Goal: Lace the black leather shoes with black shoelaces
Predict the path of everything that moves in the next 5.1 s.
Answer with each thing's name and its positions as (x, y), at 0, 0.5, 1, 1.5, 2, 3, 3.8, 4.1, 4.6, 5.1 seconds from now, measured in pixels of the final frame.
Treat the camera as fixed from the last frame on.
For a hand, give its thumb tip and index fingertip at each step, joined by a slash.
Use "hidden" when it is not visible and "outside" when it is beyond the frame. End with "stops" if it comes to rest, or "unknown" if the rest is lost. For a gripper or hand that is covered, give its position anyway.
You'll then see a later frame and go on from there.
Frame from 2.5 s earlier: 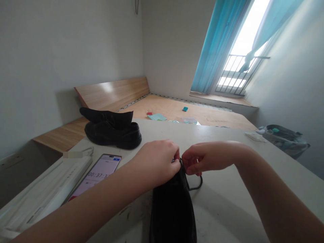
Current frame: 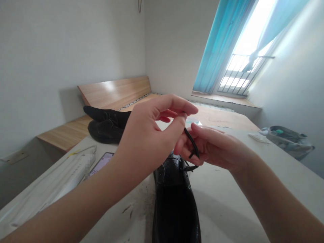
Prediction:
black shoelace: (193, 148) (178, 134) (197, 155) (195, 153) (195, 153) (185, 156) (177, 161) (176, 161) stops
left hand: (180, 117)/(196, 115) (159, 100)/(163, 86) (187, 123)/(181, 144) (187, 122)/(178, 142) (198, 135)/(195, 143) (170, 141)/(161, 153) (153, 162)/(145, 172) (153, 159)/(146, 169) (156, 161)/(147, 171) (155, 160)/(149, 169)
right hand: (188, 124)/(184, 156) (177, 137)/(176, 154) (182, 127)/(195, 155) (188, 115)/(200, 137) (185, 121)/(191, 142) (173, 137)/(176, 154) (168, 169)/(170, 174) (168, 169)/(170, 175) (166, 169)/(167, 174) (165, 169)/(166, 175)

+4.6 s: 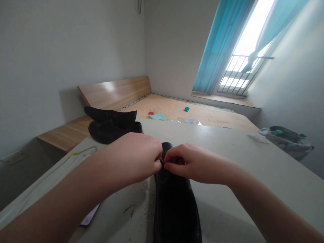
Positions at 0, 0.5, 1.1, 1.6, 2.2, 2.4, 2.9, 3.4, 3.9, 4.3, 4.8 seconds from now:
left hand: (157, 160)/(149, 170) (157, 160)/(151, 168) (159, 157)/(152, 166) (162, 156)/(155, 164) (162, 156)/(155, 165) (164, 154)/(157, 162) (163, 155)/(157, 163) (164, 155)/(158, 163) (163, 155)/(157, 163) (163, 155)/(157, 164) (159, 158)/(155, 167)

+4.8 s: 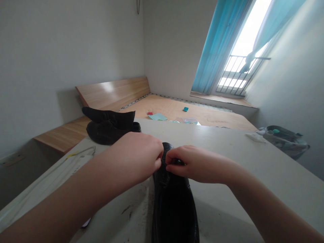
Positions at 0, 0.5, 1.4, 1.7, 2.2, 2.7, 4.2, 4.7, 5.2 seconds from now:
black shoelace: (176, 162) (175, 162) (182, 161) (178, 159) (174, 155) (169, 160) (180, 154) (181, 123) (207, 163)
left hand: (156, 158)/(151, 167) (155, 157)/(150, 164) (154, 154)/(148, 161) (151, 153)/(146, 162) (152, 153)/(148, 161) (151, 156)/(150, 164) (156, 147)/(156, 152) (157, 117)/(174, 104) (190, 116)/(207, 120)
right hand: (170, 169)/(171, 173) (170, 169)/(174, 173) (170, 151)/(166, 157) (170, 152)/(164, 156) (166, 155)/(161, 159) (165, 165)/(159, 164) (170, 131)/(177, 141) (166, 133)/(175, 144) (205, 114)/(209, 127)

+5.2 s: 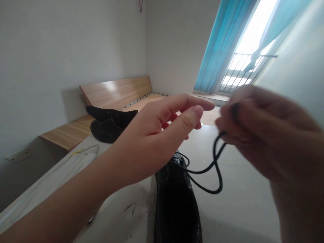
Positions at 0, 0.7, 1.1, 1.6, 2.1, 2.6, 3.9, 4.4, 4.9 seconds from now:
black shoelace: (214, 162) (194, 152) (192, 154) (198, 158) (195, 159) (194, 126) (185, 137) (193, 133) (201, 129)
left hand: (196, 113)/(214, 118) (192, 124)/(193, 127) (189, 114)/(192, 113) (192, 115)/(193, 121) (198, 112)/(197, 122) (165, 75)/(173, 88) (183, 175)/(176, 165) (196, 148)/(184, 159) (188, 135)/(186, 147)
right hand: (212, 112)/(215, 126) (190, 122)/(191, 120) (181, 120)/(187, 128) (187, 115)/(190, 130) (193, 121)/(195, 149) (194, 127)/(206, 158) (184, 122)/(197, 154) (191, 114)/(192, 126) (220, 95)/(221, 104)

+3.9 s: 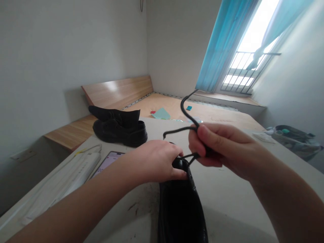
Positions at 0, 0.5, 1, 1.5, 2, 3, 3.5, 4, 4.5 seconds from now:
black shoelace: (194, 138) (199, 134) (207, 130) (210, 127) (194, 138) (180, 159) (183, 161) stops
left hand: (189, 176)/(181, 166) (202, 149)/(189, 160) (194, 135)/(191, 148) (190, 125)/(190, 138) (188, 113)/(180, 135) (153, 87)/(154, 103) (159, 98)/(156, 114) (187, 128)/(170, 146) (172, 161)/(163, 173)
right hand: (194, 124)/(207, 156) (197, 114)/(199, 126) (227, 95)/(228, 104) (234, 93)/(239, 101) (207, 121)/(215, 138) (205, 134)/(200, 139) (197, 131)/(194, 136) (182, 150)/(182, 156) (177, 165)/(175, 169)

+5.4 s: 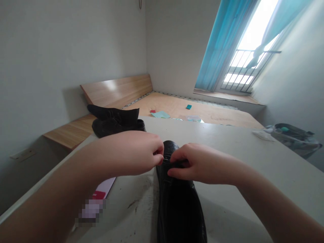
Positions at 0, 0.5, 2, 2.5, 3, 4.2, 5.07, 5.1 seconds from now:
black leather shoe: (180, 192) (180, 192) (180, 194) (180, 194) (180, 193) (178, 193) (173, 191) (172, 189)
black shoelace: (172, 163) (175, 166) (175, 165) (172, 160) (181, 155) (170, 150) (172, 153) (171, 154)
left hand: (163, 158)/(151, 169) (161, 167)/(154, 174) (158, 173)/(155, 182) (156, 171)/(153, 181) (157, 172)/(152, 183) (153, 163)/(145, 172) (164, 163)/(154, 168) (165, 163)/(153, 168)
right hand: (169, 174)/(181, 177) (173, 174)/(175, 177) (171, 175)/(171, 176) (175, 162)/(176, 173) (173, 134)/(175, 159) (172, 155)/(170, 166) (172, 156)/(175, 160) (171, 157)/(175, 161)

